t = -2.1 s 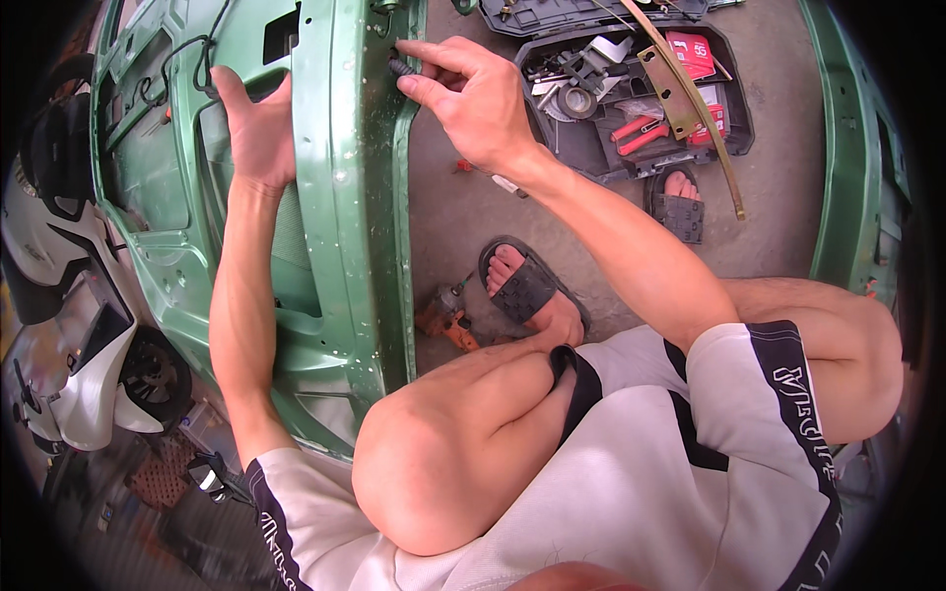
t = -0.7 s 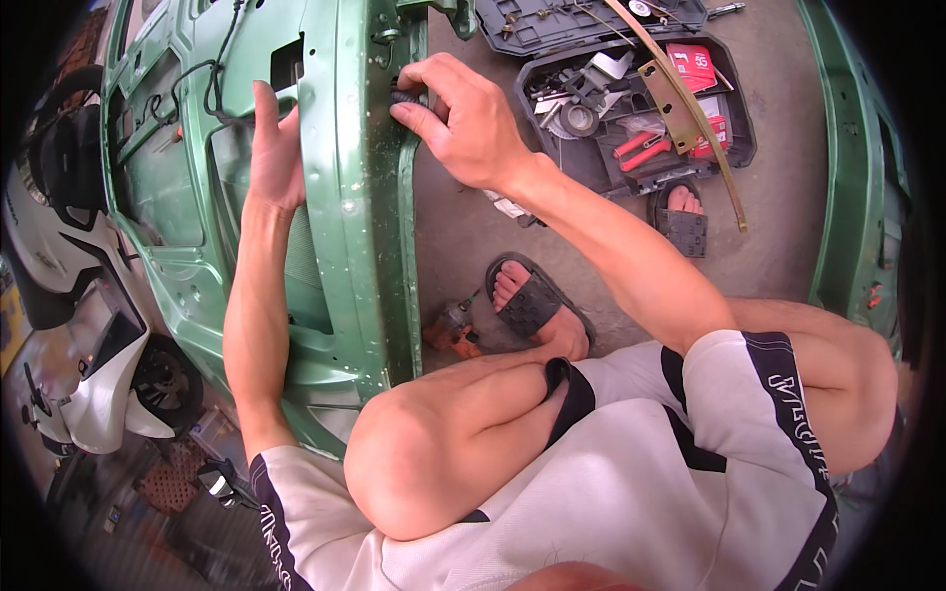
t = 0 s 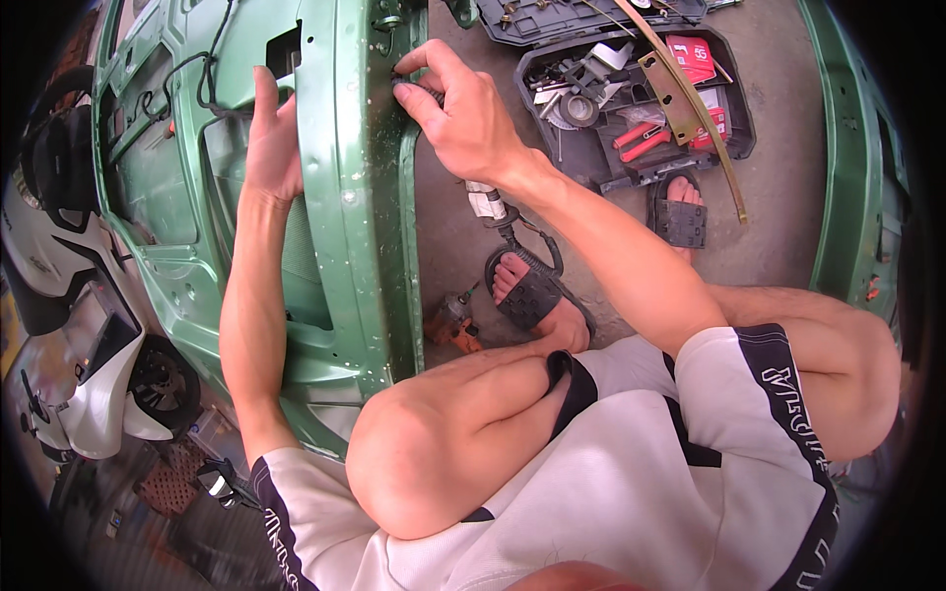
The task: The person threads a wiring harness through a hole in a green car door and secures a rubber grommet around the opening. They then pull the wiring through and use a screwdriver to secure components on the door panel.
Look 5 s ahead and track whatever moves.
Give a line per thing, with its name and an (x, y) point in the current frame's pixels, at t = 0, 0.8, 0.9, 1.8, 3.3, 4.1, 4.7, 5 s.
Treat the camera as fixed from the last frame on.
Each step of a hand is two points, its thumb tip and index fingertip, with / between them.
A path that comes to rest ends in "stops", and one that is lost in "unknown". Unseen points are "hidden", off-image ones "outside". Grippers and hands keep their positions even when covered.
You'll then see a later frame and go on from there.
black wiring harness with rubber grommets: (404, 81) (413, 64) (412, 75) (416, 73) (432, 68) (443, 75) (453, 76) (451, 74)
left hand: (245, 77)/(354, 62) (314, 115)/(317, 88) (319, 117)/(319, 86) (314, 91)/(345, 70) (322, 98)/(321, 89) (315, 103)/(312, 100) (313, 98)/(312, 96) (315, 95)/(314, 90)
right hand: (401, 92)/(406, 74) (425, 62)/(430, 51) (423, 81)/(412, 67) (412, 79)/(412, 60) (413, 85)/(423, 60) (417, 88)/(424, 69) (413, 82)/(423, 62) (423, 98)/(424, 67)

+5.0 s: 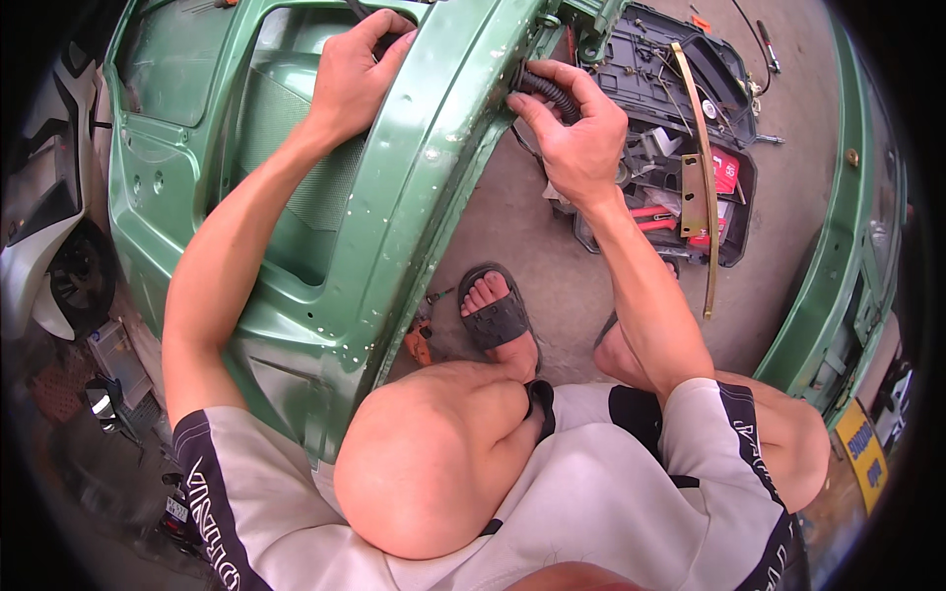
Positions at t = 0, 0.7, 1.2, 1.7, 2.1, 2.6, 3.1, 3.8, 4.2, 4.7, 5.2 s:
black wiring harness with rubber grommets: (550, 92) (545, 75) (555, 77) (555, 83) (548, 81) (544, 82) (536, 84) (531, 71) (531, 70) (512, 84) (504, 76)
left hand: (411, 37)/(408, 32) (417, 31)/(405, 39) (416, 30)/(408, 39) (420, 33)/(412, 40) (410, 35)/(401, 44) (397, 43)/(396, 35) (400, 41)/(396, 35) (399, 40)/(397, 34) (399, 39)/(397, 36) (387, 35)/(392, 34) (391, 37)/(394, 37)
right hand: (516, 98)/(531, 72) (517, 78)/(537, 58) (528, 78)/(534, 61) (523, 92)/(533, 67) (519, 76)/(533, 67) (522, 95)/(540, 78) (512, 73)/(531, 71) (519, 71)/(528, 73) (523, 74)/(536, 76) (511, 94)/(519, 81) (509, 86)/(515, 63)

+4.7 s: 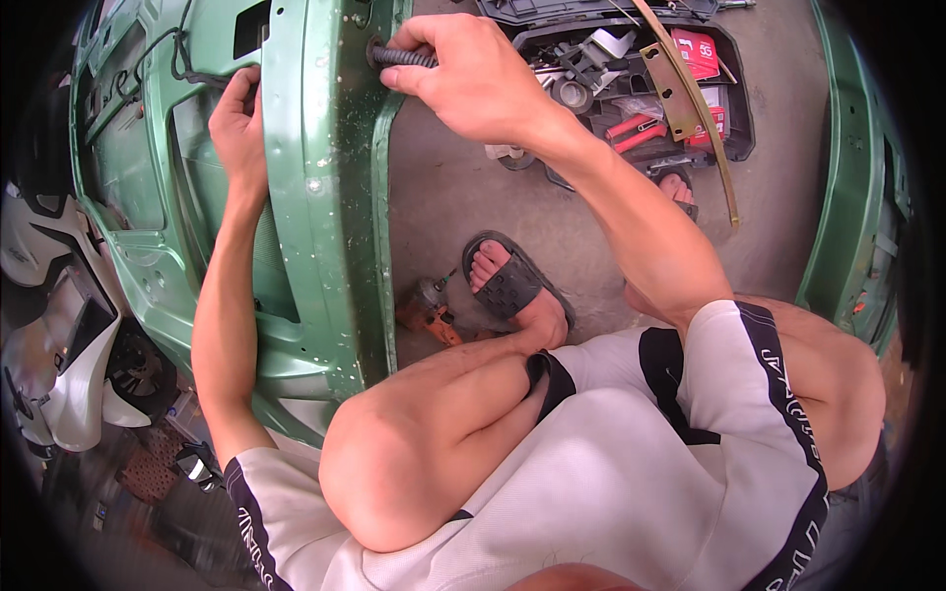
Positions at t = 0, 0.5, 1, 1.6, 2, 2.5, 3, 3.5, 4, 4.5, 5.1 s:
black wiring harness with rubber grommets: (405, 58) (393, 54) (471, 43) (433, 41) (438, 40) (450, 50) (481, 53) (506, 32) (516, 37) (523, 57) (579, 92)
left hand: (273, 75)/(279, 69) (278, 74)/(283, 71) (264, 64)/(270, 59) (274, 63)/(290, 56) (284, 59)/(302, 52) (280, 57)/(286, 63) (274, 55)/(290, 61) (272, 47)/(287, 51) (272, 49)/(285, 52) (255, 48)/(274, 61) (588, 125)/(596, 68)
right hand: (392, 74)/(404, 54) (386, 67)/(388, 40) (486, 21)/(457, 62) (444, 32)/(444, 55) (424, 33)/(435, 47) (418, 43)/(434, 57) (498, 3)/(472, 56) (539, 12)/(499, 75) (570, 68)/(556, 88) (612, 86)/(605, 114) (598, 79)/(604, 148)

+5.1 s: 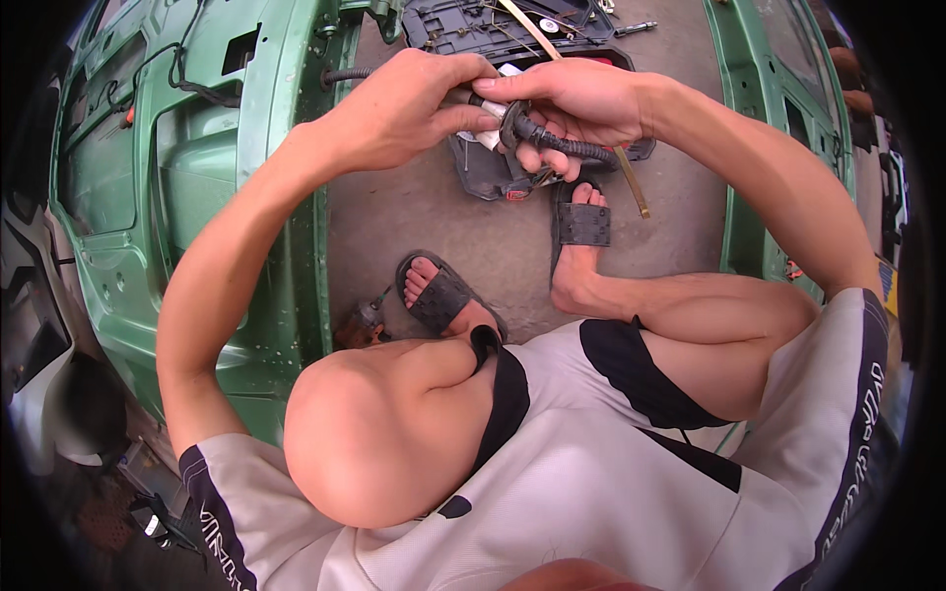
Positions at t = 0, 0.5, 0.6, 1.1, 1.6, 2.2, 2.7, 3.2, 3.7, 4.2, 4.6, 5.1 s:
black wiring harness with rubber grommets: (473, 98) (490, 90) (499, 98) (507, 109) (493, 112) (494, 105) (526, 96) (544, 90) (537, 86) (520, 85) (513, 83) (488, 62)
left hand: (481, 122)/(488, 81) (495, 95)/(457, 92) (498, 105)/(461, 96) (500, 118)/(470, 102) (489, 126)/(461, 109) (484, 111)/(468, 98) (528, 102)/(521, 86) (534, 92)/(515, 89) (532, 90)/(522, 83) (535, 92)/(521, 81) (532, 94)/(519, 72) outside
right hand: (483, 84)/(496, 138) (502, 85)/(520, 134) (512, 90)/(533, 142) (550, 111)/(561, 155) (590, 137)/(601, 173) (656, 132)/(619, 142) (634, 126)/(630, 117) (618, 91)/(609, 69) (582, 103)/(584, 82) (579, 99)/(579, 86) (563, 87)/(580, 90) (621, 94)/(608, 81)

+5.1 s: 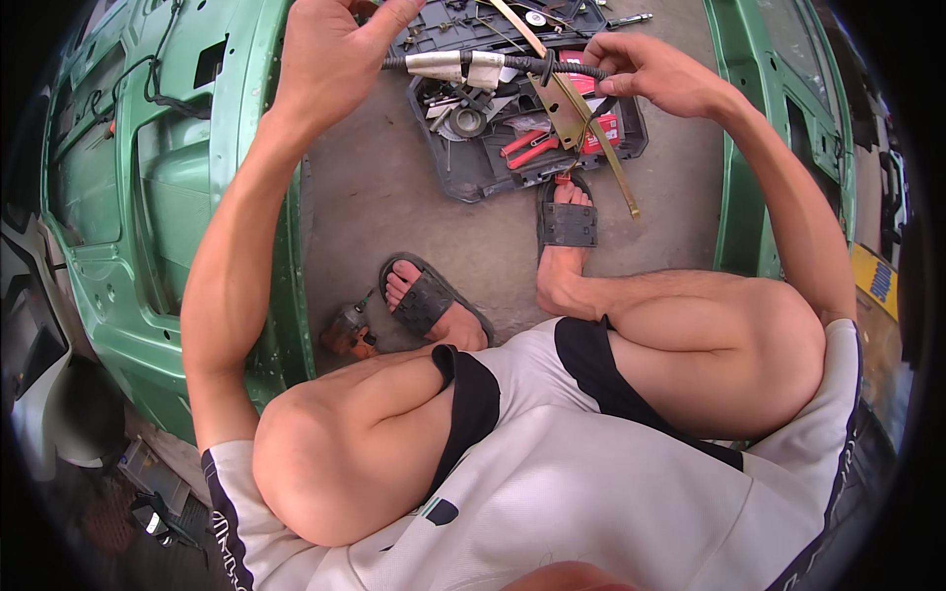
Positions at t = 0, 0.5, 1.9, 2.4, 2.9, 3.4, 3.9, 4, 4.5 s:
black wiring harness with rubber grommets: (461, 64) (478, 3) (421, 32) (421, 32) (444, 30) (443, 18) (447, 28) (452, 28) (444, 33)
left hand: outside (292, 427)/(226, 114) (410, 175)/(391, 165) (399, 175)/(382, 163) (417, 172)/(396, 159) (411, 107)/(397, 99) (116, 118)/(110, 120) (115, 114)/(116, 124) (118, 141)/(116, 149)
right hand: (604, 92)/(591, 78) (582, 0)/outside (540, 184)/(551, 165) (559, 115)/(571, 103) (536, 37)/(539, 35) (544, 1)/outside (632, 60)/(627, 46) (648, 83)/(643, 72) (662, 115)/(655, 108)

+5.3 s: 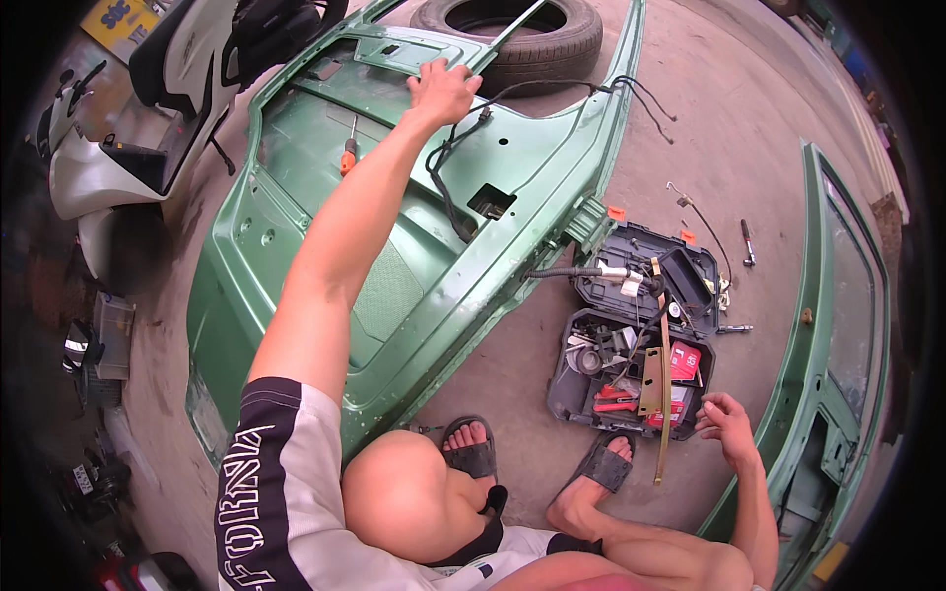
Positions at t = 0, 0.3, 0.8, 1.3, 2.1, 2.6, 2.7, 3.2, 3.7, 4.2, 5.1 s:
orange-handled screwdriver: (349, 154) (348, 148) (341, 186) (235, 319) (267, 267) (301, 235) stops
left hand: (478, 81)/(465, 72) (350, 166)/(354, 150) (321, 189)/(319, 170) (236, 334)/(223, 327) (290, 273)/(277, 271) outside outside outside outside outside (335, 475)/(359, 464)
right hand: (710, 403)/(705, 401) (703, 419)/(699, 420) (673, 400)/(670, 399) (622, 377)/(629, 380) (616, 415)/(617, 414) (582, 400)/(585, 397) (577, 407)/(581, 405) (560, 401)/(567, 400) (567, 401)/(573, 399) (565, 398)/(573, 397) (571, 422)/(573, 411)

